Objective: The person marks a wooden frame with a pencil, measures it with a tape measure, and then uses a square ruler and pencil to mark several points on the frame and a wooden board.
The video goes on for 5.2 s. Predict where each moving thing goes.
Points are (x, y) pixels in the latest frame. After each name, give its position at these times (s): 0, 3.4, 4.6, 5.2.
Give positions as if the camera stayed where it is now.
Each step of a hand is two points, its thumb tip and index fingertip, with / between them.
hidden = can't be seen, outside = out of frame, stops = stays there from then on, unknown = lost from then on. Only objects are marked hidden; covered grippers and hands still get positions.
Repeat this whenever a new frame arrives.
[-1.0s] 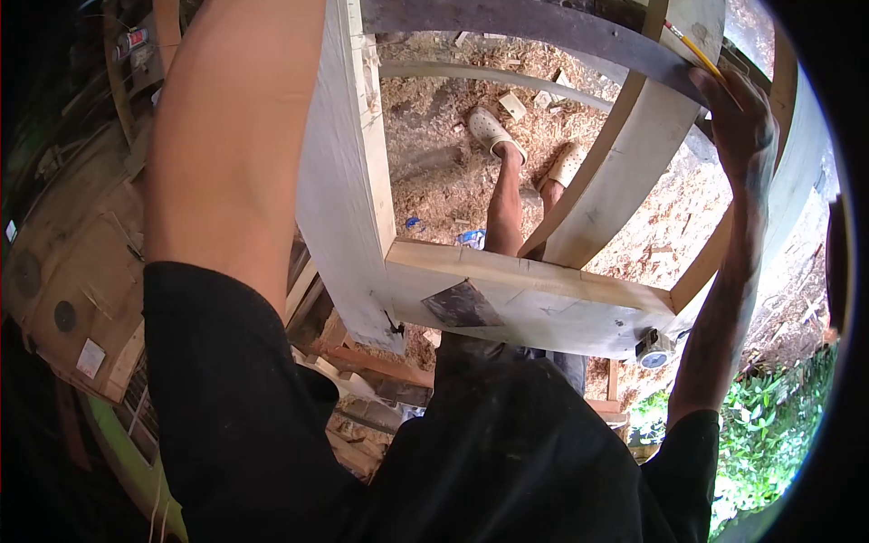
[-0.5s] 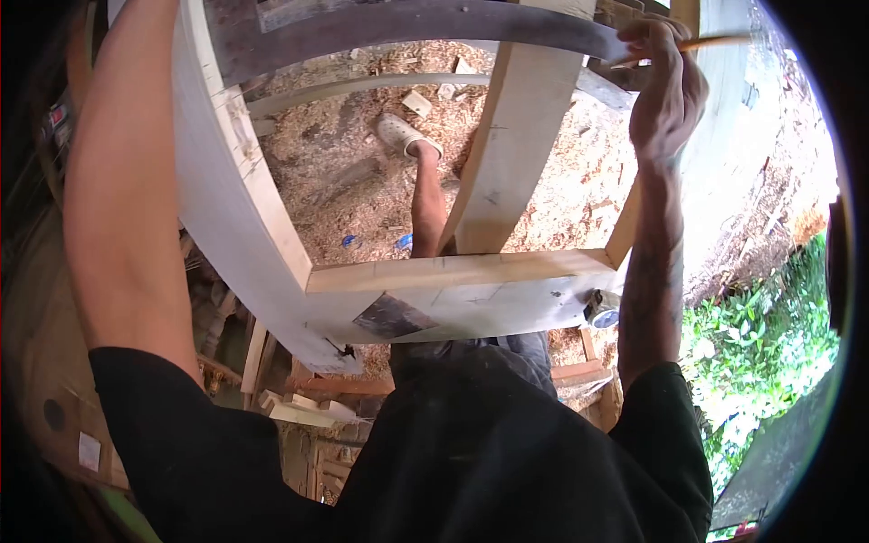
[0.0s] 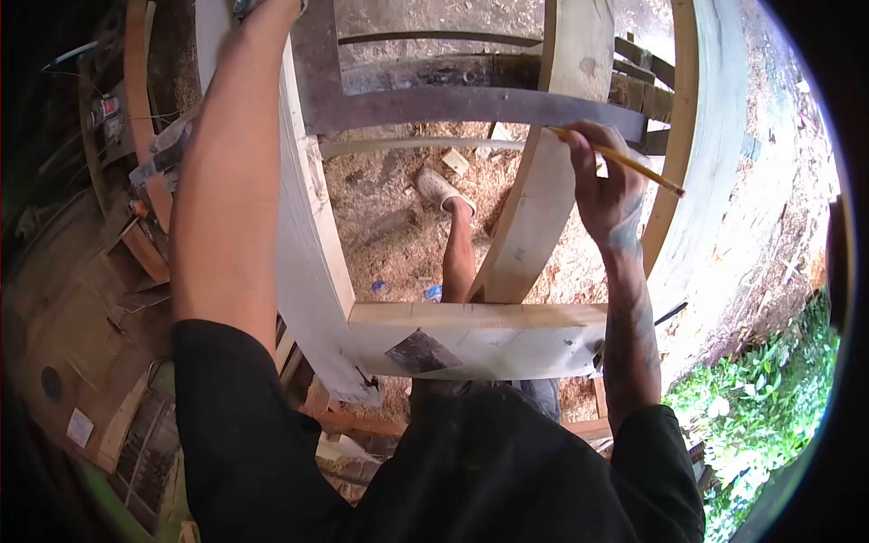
dark metal L-shaped square ruler: (373, 109) (369, 108) outside (664, 526)
yellow pencil: (619, 159) (641, 88) (632, 490) (713, 473)
left hand: outside outside outside (749, 462)/(784, 457)
right hand: (571, 135)/(571, 128) (621, 111)/(639, 102) (650, 481)/(652, 482) (725, 462)/(732, 464)

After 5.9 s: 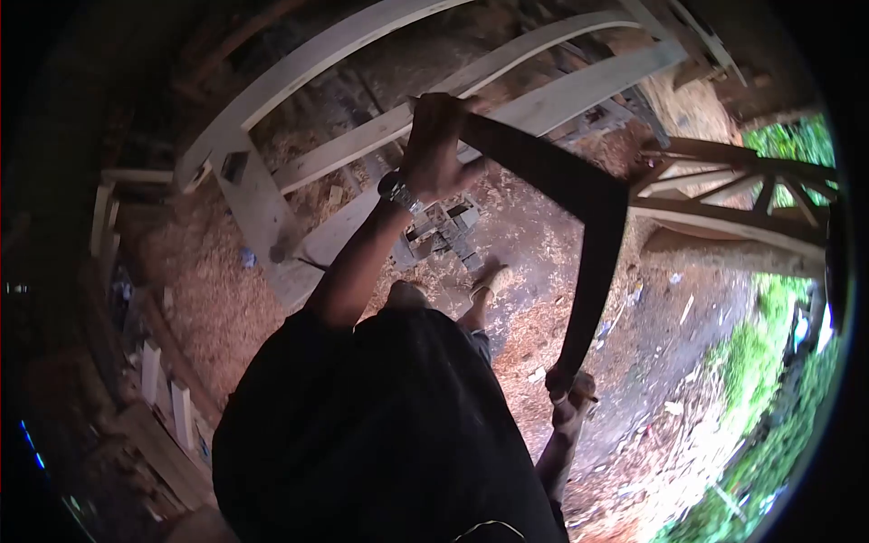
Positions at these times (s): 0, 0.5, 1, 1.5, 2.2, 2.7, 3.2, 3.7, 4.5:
dark metal L-shaped square ruler: (587, 193) (496, 80) (433, 56) (410, 56) outside (428, 34) (388, 44) (373, 40) (367, 41)
yellow pencil: (589, 396) (590, 184) (528, 118) (503, 117) (672, 102) (489, 110) (416, 108) (410, 102) (401, 99)
left hand: (493, 157)/(483, 105) (411, 144)/(409, 103) (358, 110)/(358, 84) (335, 116)/(334, 88) (468, 17)/outside (433, 7)/(432, 16) (431, 40)/(425, 26) (409, 19)/(408, 2) (412, 18)/(404, 5)
right hand: (553, 389)/(550, 384) (576, 188)/(580, 206) (518, 123)/(525, 142) (494, 122)/(496, 137) (623, 118)/(627, 125) (480, 99)/(496, 106) (418, 103)/(434, 105) (404, 96)/(418, 97) (402, 97)/(414, 90)

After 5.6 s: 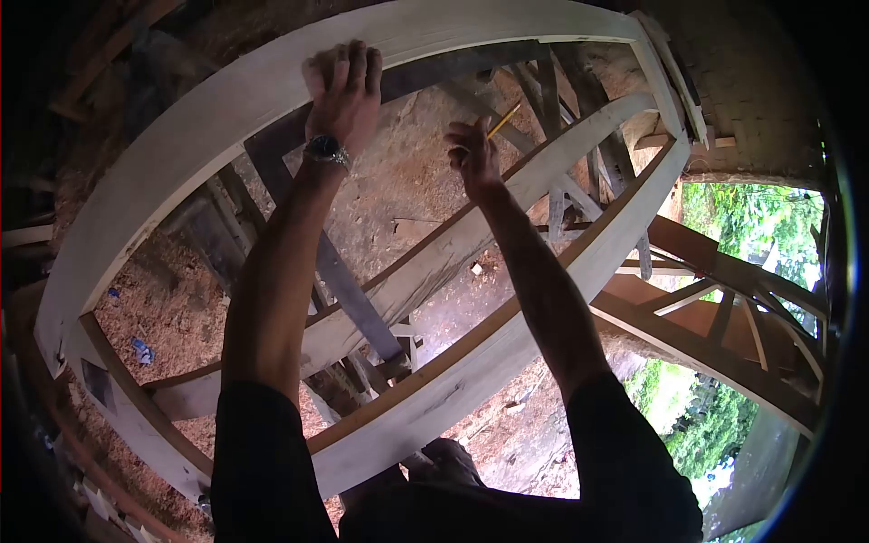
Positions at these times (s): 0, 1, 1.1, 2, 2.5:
yellow pencil: (501, 122) (499, 62) (497, 61) (407, 139) (355, 240)
right hand: (487, 116)/(450, 126) (471, 75)/(474, 74) (470, 76)/(473, 73) (391, 155)/(386, 155) (333, 265)/(332, 239)

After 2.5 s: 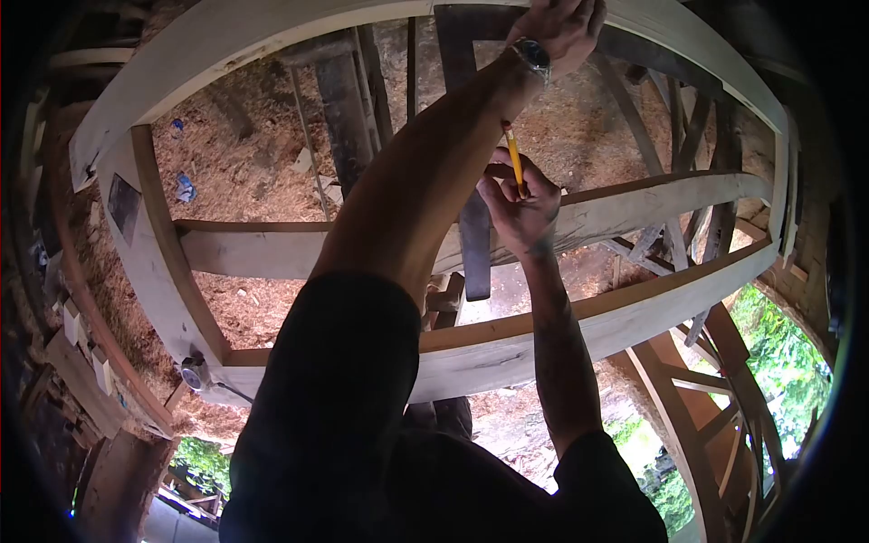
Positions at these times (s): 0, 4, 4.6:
dark metal L-shaped square ruler: (459, 27) (469, 193) (491, 39)
yellow pencil: (516, 163) (518, 359) (659, 346)
left hand: (591, 26)/outside (583, 29)/outside (568, 31)/(618, 12)
right hand: (479, 177)/(492, 150) (512, 316)/(519, 294) (651, 321)/(658, 303)

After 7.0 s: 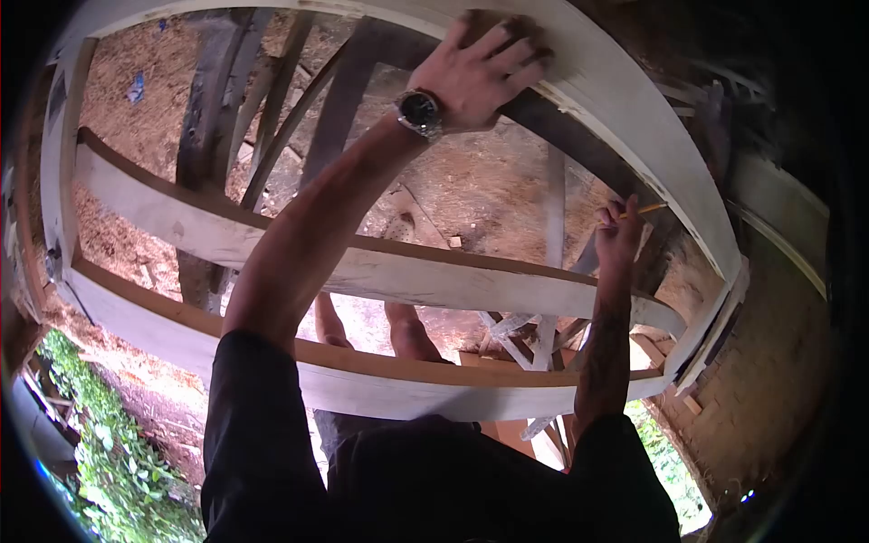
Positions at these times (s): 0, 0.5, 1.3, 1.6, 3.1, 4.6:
dark metal L-shaped square ruler: (383, 46) (398, 41) (416, 34) (393, 42) (353, 238) (346, 218)
yellow pencil: (644, 210) (647, 207) (647, 208) (650, 239) (255, 220) (254, 206)
left hand: (491, 96)/(550, 59) (491, 100)/(532, 70) (502, 90)/(526, 73) (504, 86)/(524, 72) (499, 94)/(526, 71) (501, 77)/(533, 57)
right hand: (635, 197)/(627, 201) (640, 192)/(629, 195) (643, 194)/(629, 193) (657, 220)/(642, 222) (248, 247)/(257, 237) (239, 219)/(249, 211)

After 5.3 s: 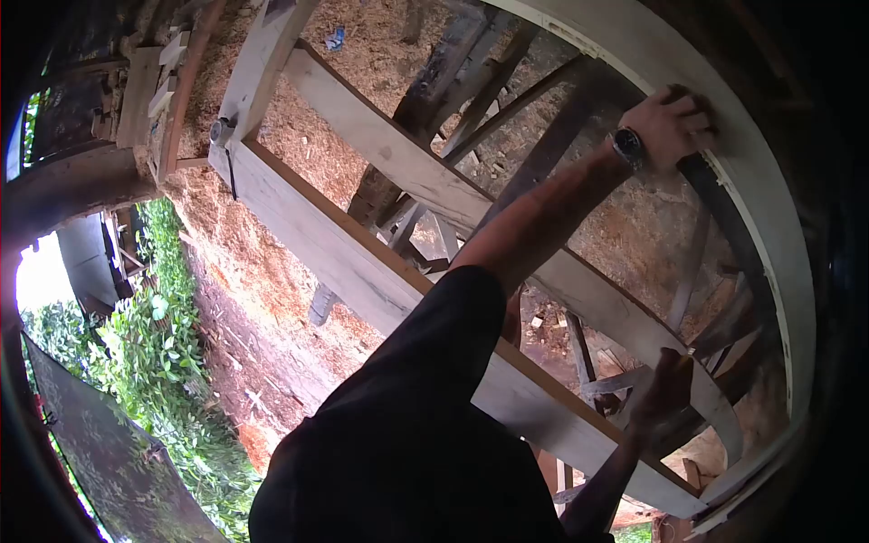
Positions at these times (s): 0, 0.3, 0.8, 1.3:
dark metal L-shaped square ruler: (597, 87) (599, 86) (621, 85) (605, 164)
yellow pencil: (686, 356) (631, 373) (635, 363) (655, 352)
right hand: (665, 358)/(670, 349) (627, 367)/(627, 370) (629, 360)/(630, 370) (638, 371)/(625, 359)

